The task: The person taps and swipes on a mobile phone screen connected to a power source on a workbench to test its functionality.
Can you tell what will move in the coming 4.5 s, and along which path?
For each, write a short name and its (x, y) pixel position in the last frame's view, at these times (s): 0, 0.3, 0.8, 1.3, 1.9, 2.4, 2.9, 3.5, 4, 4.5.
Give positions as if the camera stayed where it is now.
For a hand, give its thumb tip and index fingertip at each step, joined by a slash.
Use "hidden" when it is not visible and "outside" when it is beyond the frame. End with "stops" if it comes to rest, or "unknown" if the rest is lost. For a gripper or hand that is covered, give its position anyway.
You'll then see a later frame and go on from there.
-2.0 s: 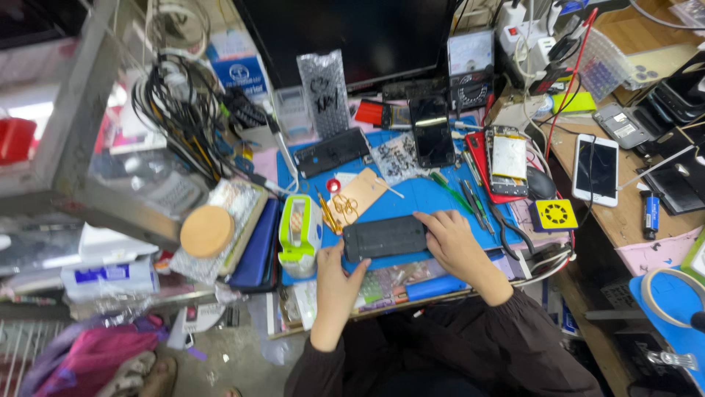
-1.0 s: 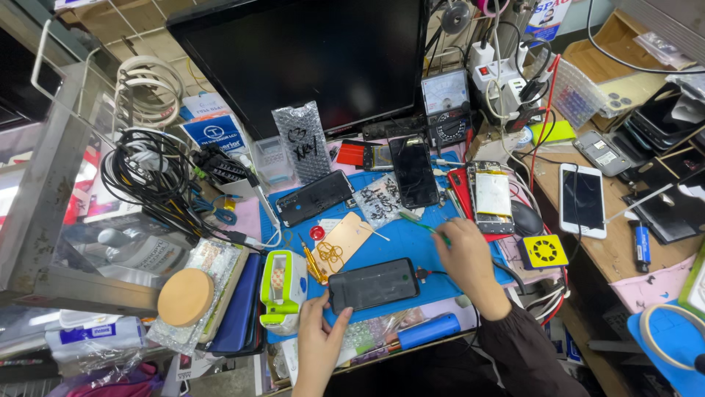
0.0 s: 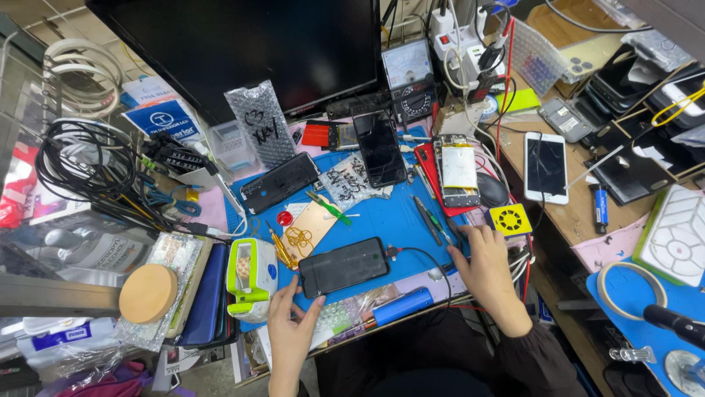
black-handled pliers: (457, 236) (461, 237) (365, 224) (315, 190) (329, 196) stops
dark tweezers and slim green tool bunch: (432, 221) (432, 221) (432, 221) (432, 221) (432, 221) (418, 210) (407, 218) (314, 224) (304, 224) (304, 224)
right hand: (449, 251)/(460, 227) (456, 251)/(463, 231) (369, 237)/(367, 222) (319, 216)/(317, 195) (518, 288)/(517, 279) (417, 230)/(424, 223) (420, 229)/(423, 219) (325, 235)/(312, 206) (343, 241)/(346, 234) (415, 252)/(409, 238)

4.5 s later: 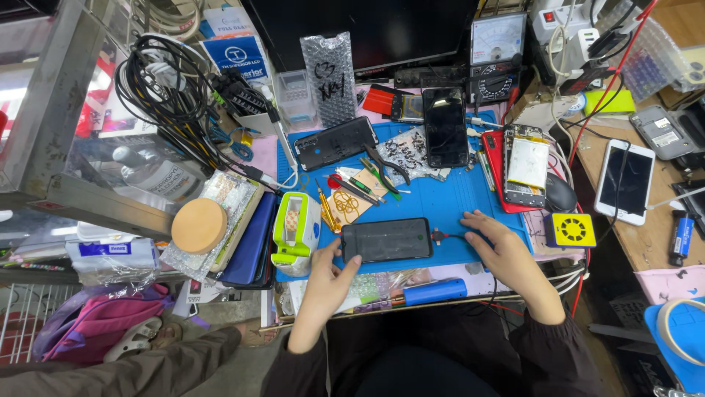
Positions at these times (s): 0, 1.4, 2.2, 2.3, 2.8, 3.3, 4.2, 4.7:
left hand: (358, 261)/(339, 238) (359, 280)/(340, 239) (360, 265)/(344, 239) stops
right hand: (468, 237)/(464, 222) (421, 247)/(423, 224) (418, 264)/(423, 234) (413, 274)/(415, 245) (398, 265)/(399, 239) (404, 253)/(406, 225) (416, 275)/(416, 251) (410, 253)/(411, 227)

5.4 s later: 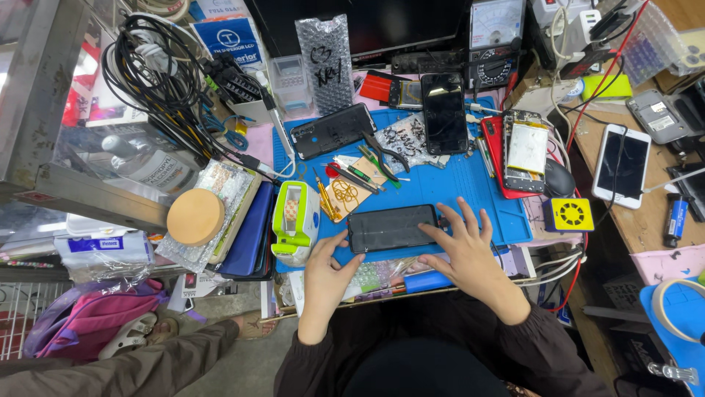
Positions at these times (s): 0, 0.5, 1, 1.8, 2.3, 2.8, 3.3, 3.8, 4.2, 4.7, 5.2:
left hand: (362, 260)/(345, 230) (361, 261)/(345, 230) (360, 258)/(347, 229) (362, 258)/(348, 229) (362, 256)/(348, 228) (362, 257)/(347, 228) (360, 256)/(347, 228) (362, 256)/(347, 229) (362, 258)/(347, 230) (358, 248)/(347, 232) (352, 244)/(345, 232)
right hand: (421, 260)/(422, 227) (423, 270)/(424, 238) (424, 247)/(428, 214) (420, 256)/(427, 211) (420, 256)/(428, 208) (418, 257)/(426, 209) (418, 256)/(425, 210) (422, 256)/(433, 210) (429, 270)/(434, 235) (431, 267)/(436, 234) (436, 264)/(439, 236)

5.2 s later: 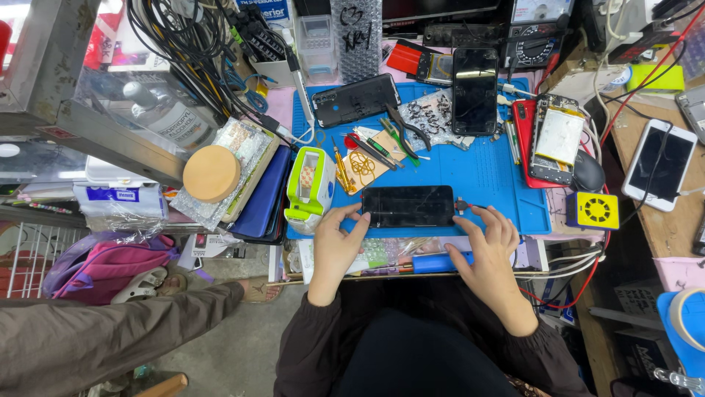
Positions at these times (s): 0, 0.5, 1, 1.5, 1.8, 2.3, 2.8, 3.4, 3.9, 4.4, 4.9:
left hand: (368, 218)/(361, 206) (378, 236)/(361, 203) (375, 233)/(363, 204) (375, 233)/(362, 204) (375, 232)/(362, 203) (374, 231)/(362, 203) (373, 231)/(361, 203) (380, 246)/(355, 216) (373, 244)/(359, 220) (367, 245)/(358, 221) (366, 244)/(357, 221)
right hand: (450, 247)/(457, 219) (420, 247)/(422, 216) (393, 234)/(397, 216) (403, 207)/(379, 199) (395, 213)/(375, 207) (479, 224)/(459, 205) (444, 228)/(430, 217) (461, 218)/(438, 204) (466, 214)/(444, 207) (453, 213)/(433, 207) (444, 213)/(423, 207)

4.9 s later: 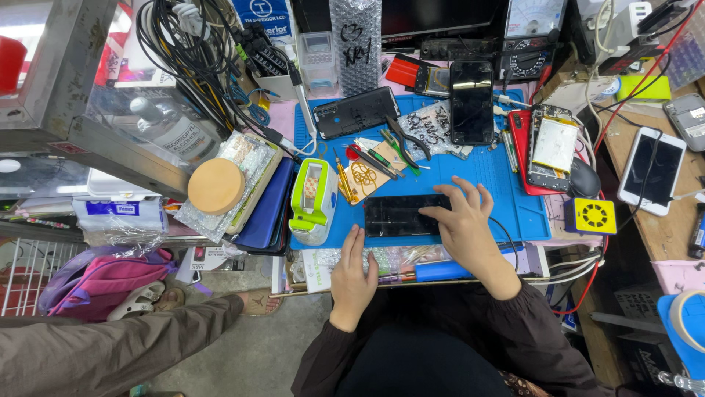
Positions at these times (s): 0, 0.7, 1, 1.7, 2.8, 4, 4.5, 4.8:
right hand: (446, 221)/(425, 215) (467, 217)/(447, 209) (454, 214)/(431, 208) (447, 211)/(420, 204) (466, 213)/(443, 204) (460, 218)/(436, 212) (447, 223)/(425, 216) (446, 224)/(422, 219)

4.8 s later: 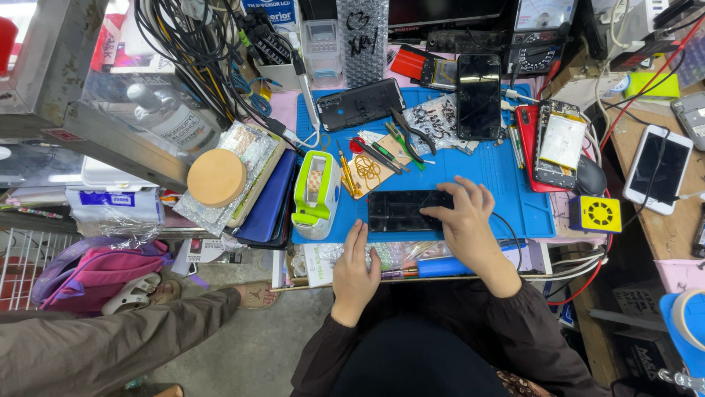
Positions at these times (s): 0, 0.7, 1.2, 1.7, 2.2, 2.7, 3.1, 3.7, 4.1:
right hand: (449, 220)/(425, 214) (464, 212)/(444, 206) (458, 207)/(439, 203) (450, 216)/(431, 217) (466, 215)/(443, 214) (474, 211)/(454, 207) (475, 215)/(456, 206) (472, 211)/(461, 191) (448, 221)/(448, 196)

